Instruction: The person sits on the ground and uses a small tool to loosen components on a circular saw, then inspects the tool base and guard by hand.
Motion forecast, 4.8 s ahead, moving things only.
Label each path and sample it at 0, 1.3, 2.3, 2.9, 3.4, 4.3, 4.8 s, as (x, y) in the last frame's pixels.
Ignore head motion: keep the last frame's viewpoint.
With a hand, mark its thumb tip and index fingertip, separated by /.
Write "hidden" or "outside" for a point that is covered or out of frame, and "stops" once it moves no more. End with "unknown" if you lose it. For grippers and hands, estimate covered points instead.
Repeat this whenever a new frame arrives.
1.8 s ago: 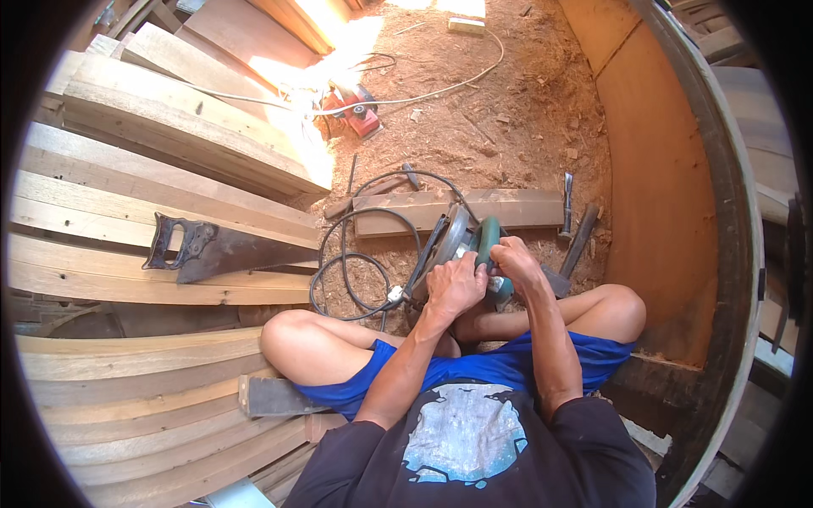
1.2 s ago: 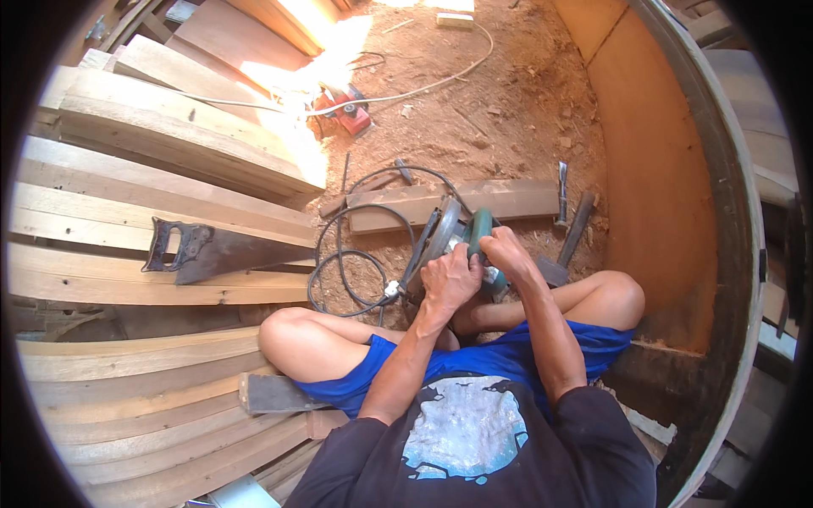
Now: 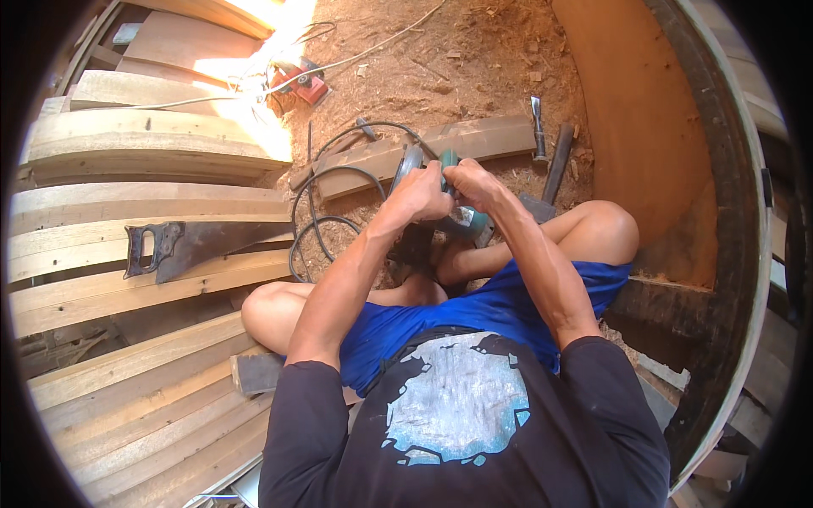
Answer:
teal saw handle cover: (446, 168) (443, 170) (451, 168) (445, 180) (440, 185) (452, 181) (451, 175)
left hand: (450, 197)/(437, 174) (442, 183)/(432, 177) (453, 177)/(441, 168) (433, 145)/(444, 130) (437, 162)/(447, 153) (439, 207)/(458, 168) (443, 211)/(455, 159)
right hand: (440, 172)/(436, 182) (450, 166)/(446, 167) (448, 165)/(447, 169) (455, 163)/(450, 163) (443, 168)/(435, 169) (462, 178)/(450, 177) (449, 198)/(443, 189)

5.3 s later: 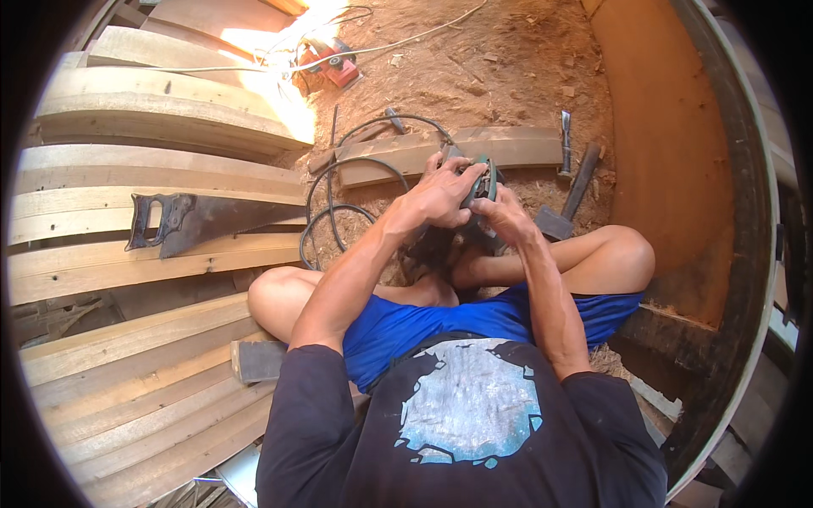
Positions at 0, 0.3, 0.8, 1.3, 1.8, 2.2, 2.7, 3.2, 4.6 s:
left hand: (464, 212)/(481, 166) (469, 219)/(476, 170) (466, 215)/(467, 174) (460, 207)/(456, 170) (450, 205)/(450, 169) (459, 210)/(459, 171) (466, 212)/(475, 169) (471, 210)/(478, 161) (468, 212)/(455, 196)
right hand: (475, 204)/(467, 192) (479, 207)/(471, 196) (485, 197)/(474, 193) (495, 194)/(485, 187) (491, 194)/(481, 190) (487, 187)/(476, 191) (483, 180)/(476, 181) (479, 173)/(472, 176) (479, 169)/(475, 179)

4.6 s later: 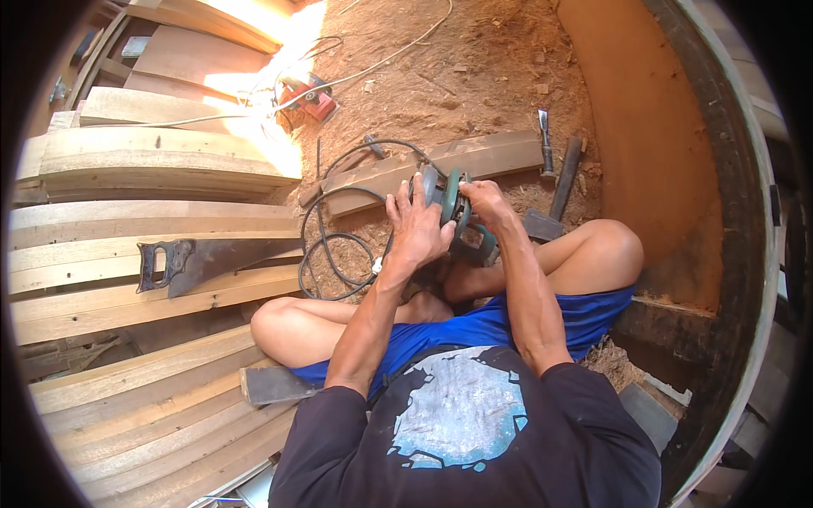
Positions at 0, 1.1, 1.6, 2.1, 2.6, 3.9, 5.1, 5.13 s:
teal saw handle cover: (451, 196) (445, 199) (440, 196) (445, 198) (446, 196) (438, 199) stops
left hand: (450, 228)/(436, 213) (438, 231)/(429, 211) (433, 231)/(426, 213) (438, 233)/(432, 213) (437, 234)/(433, 212) (428, 239)/(426, 217) stops
right hand: (458, 184)/(455, 194) (445, 187)/(445, 176) (467, 233)/(465, 227) (458, 236)/(452, 220) (459, 234)/(454, 219) (456, 239)/(458, 233) (452, 238)/(450, 228) (452, 238)/(451, 228)

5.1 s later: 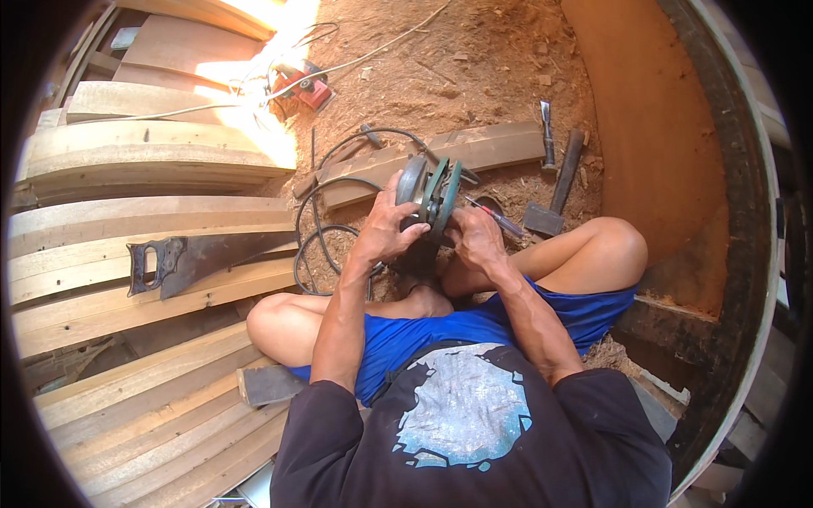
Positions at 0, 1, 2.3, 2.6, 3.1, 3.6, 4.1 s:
teal and grey circular saw: (426, 216) (434, 220) (439, 221) (440, 217) (445, 221) (437, 217) (437, 217)
teal saw handle cover: (433, 188) (448, 192) (458, 196) (454, 173) (450, 156) (407, 115) (385, 133)
left hand: (424, 230)/(421, 208) (423, 236)/(432, 210) (453, 247)/(448, 234) (452, 251)/(451, 239) (445, 172)/(419, 132) (377, 157)/(387, 149) (352, 168)/(363, 160)
right hand: (452, 232)/(451, 222) (469, 199)/(468, 187) (469, 165)/(467, 163) (471, 138)/(467, 141) (464, 121)/(461, 122) (466, 126)/(467, 110) (442, 167)/(437, 160)

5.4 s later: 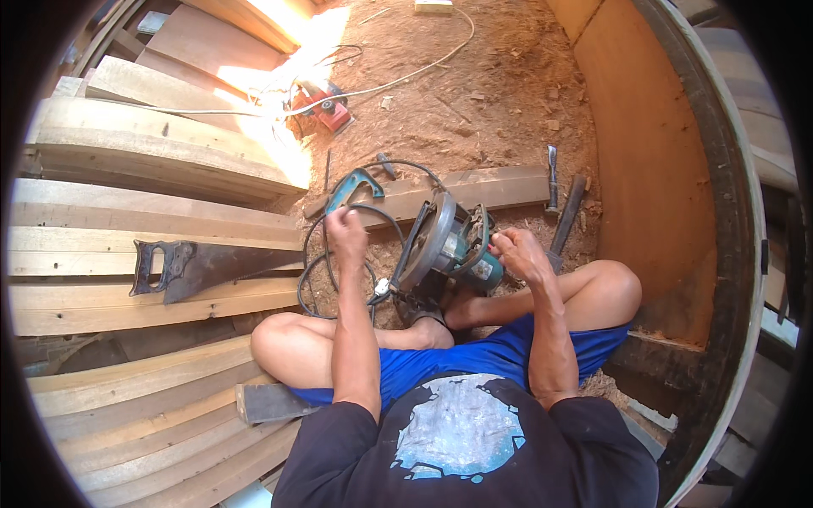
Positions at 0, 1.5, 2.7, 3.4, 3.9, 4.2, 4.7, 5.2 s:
teal and grey circular saw: (447, 248) (425, 259) (424, 289) (430, 304) (434, 298) (432, 300) (427, 301) (423, 298)
left hand: (354, 214)/(346, 212) (358, 215)/(396, 224) (396, 251)/(403, 245) (400, 262)/(397, 270) (403, 246)/(407, 263) (395, 243)/(400, 265) (392, 242)/(397, 266) (388, 243)/(409, 260)
right hand: (496, 237)/(495, 242) (461, 289)/(454, 259) (494, 291)/(460, 268) (482, 273)/(460, 254) (472, 261)/(457, 238) (468, 251)/(457, 233) (447, 269)/(437, 255) (449, 267)/(438, 262)

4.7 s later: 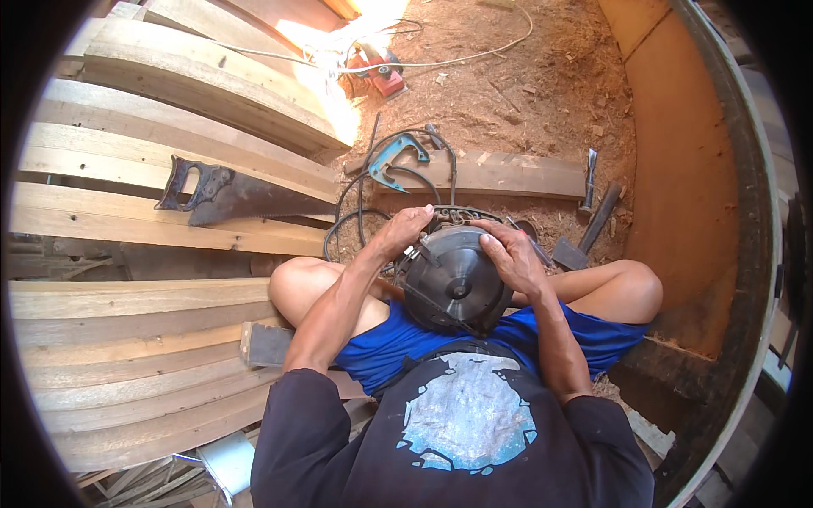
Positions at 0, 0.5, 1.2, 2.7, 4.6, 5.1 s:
teal and grey circular saw: (455, 272) (451, 269) (461, 250) (473, 252) (471, 241) (468, 241)
left hand: (431, 206)/(431, 232) (427, 207)/(444, 228) (415, 195)/(436, 208) (432, 212)/(446, 229) (418, 196)/(438, 205) (410, 197)/(432, 207)
right hand: (484, 237)/(476, 224) (485, 237)/(474, 233) (492, 214)/(482, 211) (515, 228)/(503, 223) (528, 221)/(527, 215) (536, 250)/(538, 249)

